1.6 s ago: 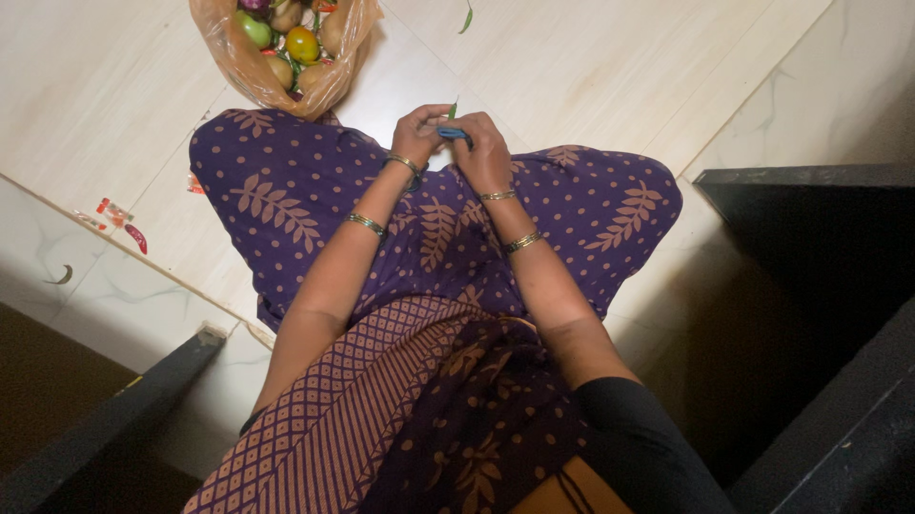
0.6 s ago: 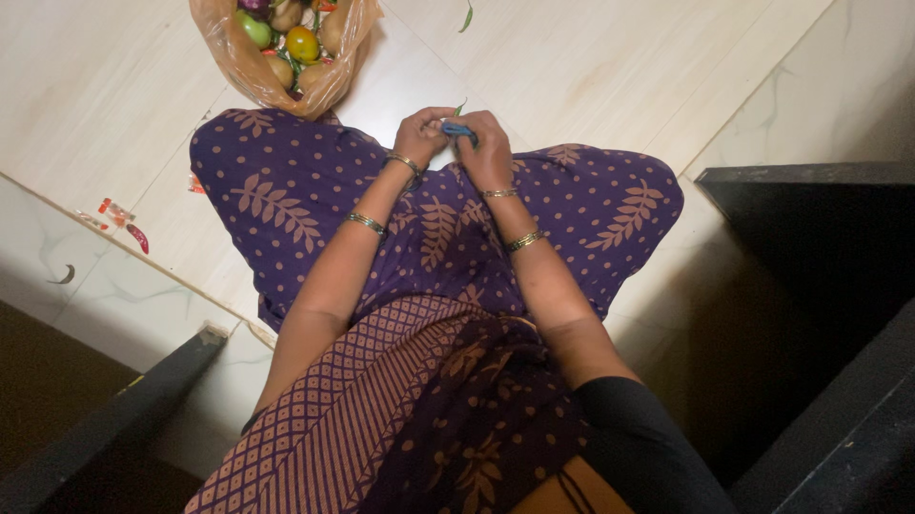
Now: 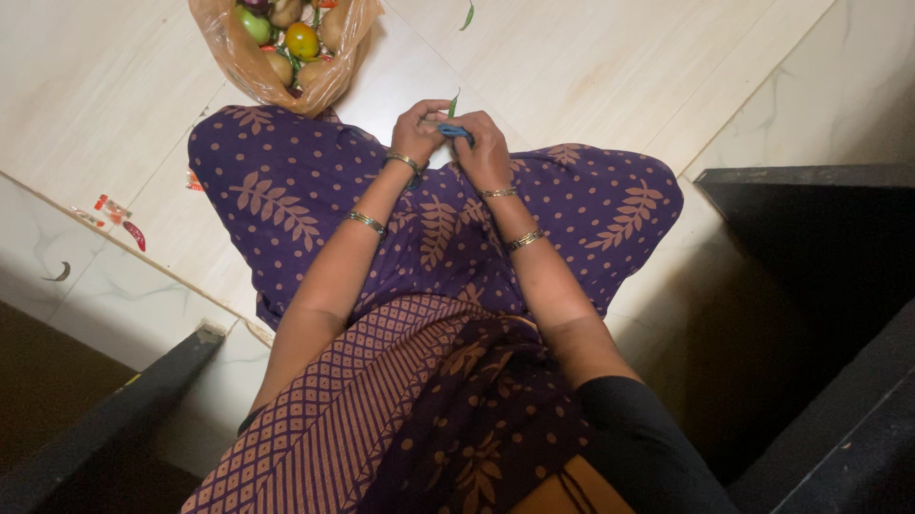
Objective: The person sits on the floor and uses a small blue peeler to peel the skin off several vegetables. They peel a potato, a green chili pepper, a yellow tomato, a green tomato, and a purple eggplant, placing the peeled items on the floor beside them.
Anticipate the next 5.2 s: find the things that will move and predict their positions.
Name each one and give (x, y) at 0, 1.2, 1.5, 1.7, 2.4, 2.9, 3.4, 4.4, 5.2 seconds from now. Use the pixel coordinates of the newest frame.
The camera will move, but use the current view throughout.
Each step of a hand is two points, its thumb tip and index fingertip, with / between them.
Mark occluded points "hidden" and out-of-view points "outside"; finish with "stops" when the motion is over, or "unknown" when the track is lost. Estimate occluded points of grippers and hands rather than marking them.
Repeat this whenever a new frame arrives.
small blue cloth: (455, 131) (458, 128) (465, 134) (466, 130) (474, 73) (486, 86) (465, 131) (452, 140) (461, 134)
green chili pepper: (452, 109) (455, 105) (462, 114) (467, 114) (478, 61) (468, 33) stops
yellow-orange tomato: (302, 40) (302, 40) (302, 40) (301, 50) (300, 82) (287, 57) (424, 121) (444, 146) (446, 139)
left hand: (449, 130)/(449, 104) (449, 131)/(452, 108) (417, 109)/(425, 94) (324, 47)/(324, 31) (296, 87)/(289, 53) (303, 60)/(277, 37) (443, 137)/(427, 108) (446, 153)/(440, 132) (446, 141)/(440, 128)
right hand: (459, 134)/(450, 123) (461, 130)/(450, 116) (465, 134)/(457, 122) (469, 132)/(463, 121) (478, 77)/(474, 72) (485, 88)/(488, 75) (468, 133)/(470, 116) (467, 141)/(447, 128) (466, 136)/(453, 116)

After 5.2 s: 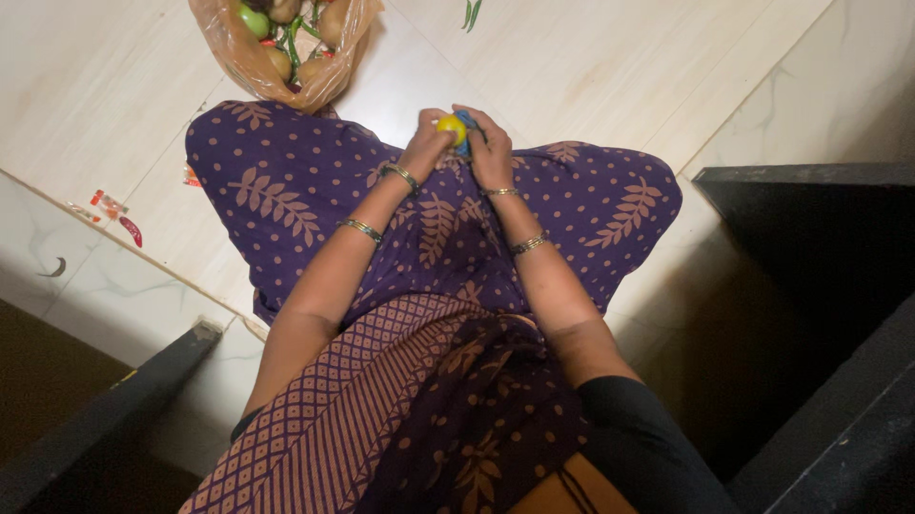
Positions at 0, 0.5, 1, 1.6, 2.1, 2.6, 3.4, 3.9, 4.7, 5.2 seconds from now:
yellow-orange tomato: (452, 130) (443, 119) (449, 124) (460, 136) (445, 113) (445, 116) (445, 117) (453, 125) (458, 135) (449, 115)
left hand: (452, 133)/(445, 119) (442, 119)/(445, 113) (448, 124)/(442, 114) (461, 141)/(461, 131) (443, 112)/(444, 114) (443, 115)/(447, 110) (441, 116)/(449, 117) (440, 119)/(444, 116) (458, 137)/(456, 121) (452, 122)/(446, 105)

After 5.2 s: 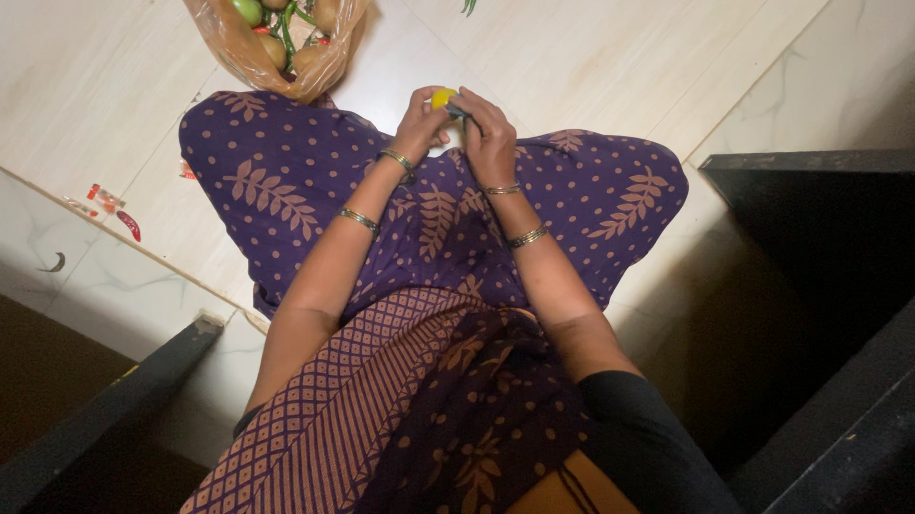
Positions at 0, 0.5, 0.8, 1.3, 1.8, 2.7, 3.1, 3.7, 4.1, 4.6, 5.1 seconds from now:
small blue cloth: (456, 109) (469, 113) (474, 109) (466, 116) (474, 111) (473, 111) (454, 118) (475, 108) (458, 112) (477, 107) (474, 111)
yellow-orange tomato: (445, 101) (455, 119) (450, 106) (449, 116) (449, 107) (450, 111) (446, 122) (452, 107) (446, 106) (454, 111) (457, 116)
left hand: (448, 108)/(441, 91) (463, 128)/(455, 103) (456, 114)/(438, 95) (463, 128)/(455, 101) (455, 113)/(443, 95) (460, 129)/(445, 96) (466, 139)/(451, 104) (457, 121)/(444, 94) (457, 128)/(449, 90) stops
right hand: (468, 111)/(455, 97) (479, 112)/(464, 101) (476, 109)/(468, 94) (477, 113)/(462, 105) (474, 112)/(468, 98) (474, 115)/(467, 100) (465, 120)/(448, 111) (475, 109)/(474, 96) (470, 109)/(455, 98) (476, 109)/(469, 92) (478, 110)/(466, 98)

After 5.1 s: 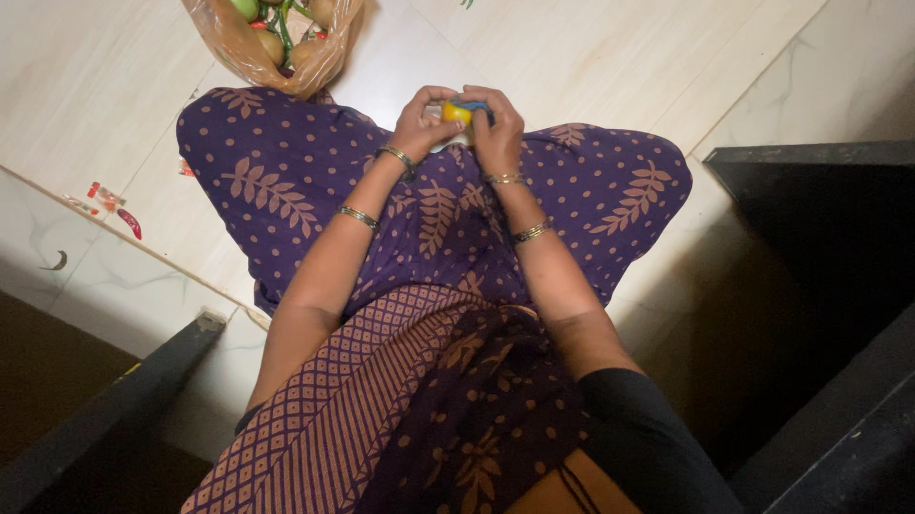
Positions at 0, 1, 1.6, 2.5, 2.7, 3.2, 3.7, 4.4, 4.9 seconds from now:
small blue cloth: (473, 107) (476, 106) (458, 102) (457, 106) (454, 111) (483, 100) (503, 79) (551, 3) outside
yellow-orange tomato: (456, 113) (455, 109) (445, 99) (445, 104) (444, 110) (458, 99) (488, 84) (542, 12) outside
left hand: (460, 124)/(451, 95) (457, 120)/(449, 92) (456, 114)/(443, 84) (460, 119)/(448, 89) (463, 123)/(447, 89) (456, 109)/(449, 83) (455, 102)/(453, 87) (414, 63)/(418, 45) outside
right hand: (478, 107)/(465, 95) (479, 103)/(469, 90) (472, 105)/(456, 88) (469, 105)/(453, 89) (469, 108)/(450, 96) (479, 100)/(472, 82) (476, 92)/(495, 59) (535, 27)/outside outside

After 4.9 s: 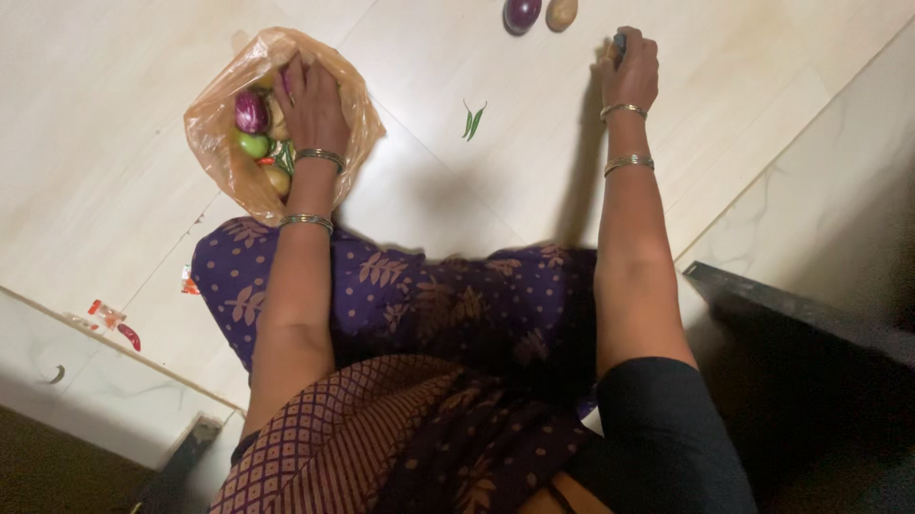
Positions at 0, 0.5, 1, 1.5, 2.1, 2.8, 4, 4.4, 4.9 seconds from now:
small blue cloth: (619, 46) (619, 90) (560, 126) (486, 200) (471, 208) (472, 212) (479, 208) (467, 212) (485, 208)
yellow-green tomato: (339, 83) (340, 104) (342, 123) (455, 200) (451, 205) (465, 219) (455, 211) (456, 216) (464, 219)
left hand: (334, 94)/(326, 66) (324, 113)/(314, 72) (362, 137)/(325, 101) (464, 211)/(451, 187) (459, 218)/(448, 190) (467, 229)/(463, 205) (470, 223)/(452, 197) (472, 229)/(455, 201) (477, 233)/(464, 205)
right hand: (608, 61)/(622, 36) (610, 94)/(632, 70) (562, 132)/(561, 129) (489, 205)/(493, 187) (476, 214)/(471, 199) (485, 209)/(472, 204) (482, 209)/(479, 198) (481, 216)/(467, 205) (487, 209)/(478, 200)

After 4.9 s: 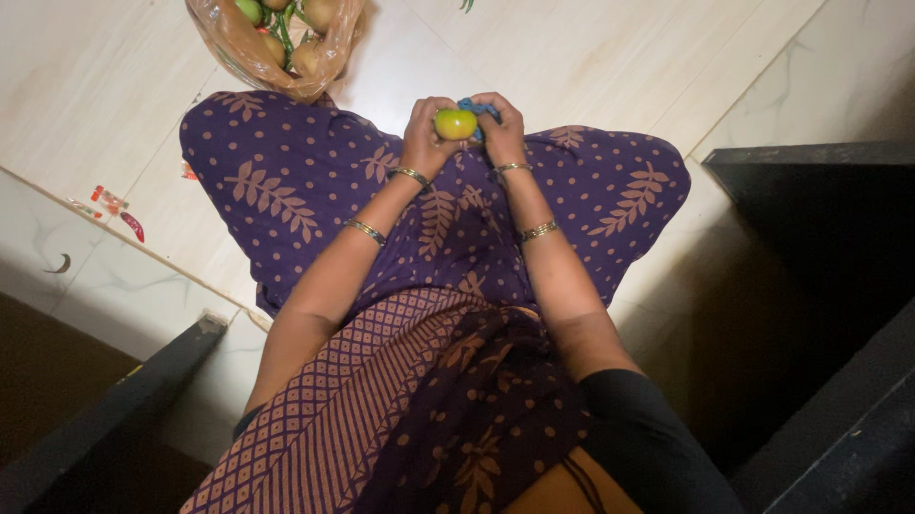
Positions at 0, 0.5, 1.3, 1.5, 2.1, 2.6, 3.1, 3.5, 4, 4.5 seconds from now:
small blue cloth: (479, 113) (456, 113) (460, 108) (441, 111) (462, 109) (476, 106) (460, 109) (460, 106) (458, 109) (477, 105)
yellow-green tomato: (455, 124) (449, 126) (442, 115) (431, 121) (448, 120) (456, 122) (445, 119) (441, 111) (451, 122) (456, 123)
left hand: (470, 141)/(455, 108) (463, 138)/(447, 106) (457, 128)/(436, 103) (446, 121)/(430, 99) (463, 137)/(441, 107) (466, 137)/(451, 105) (461, 133)/(437, 103) (456, 127)/(436, 97) (468, 136)/(448, 106) (466, 138)/(459, 107)
right hand: (481, 114)/(471, 103) (476, 116)/(461, 108) (468, 120)/(456, 92) (449, 135)/(437, 110) (474, 114)/(460, 100) (485, 111)/(472, 100) (468, 112)/(458, 98) (470, 115)/(463, 103) (478, 108)/(460, 100) (481, 110)/(470, 99)

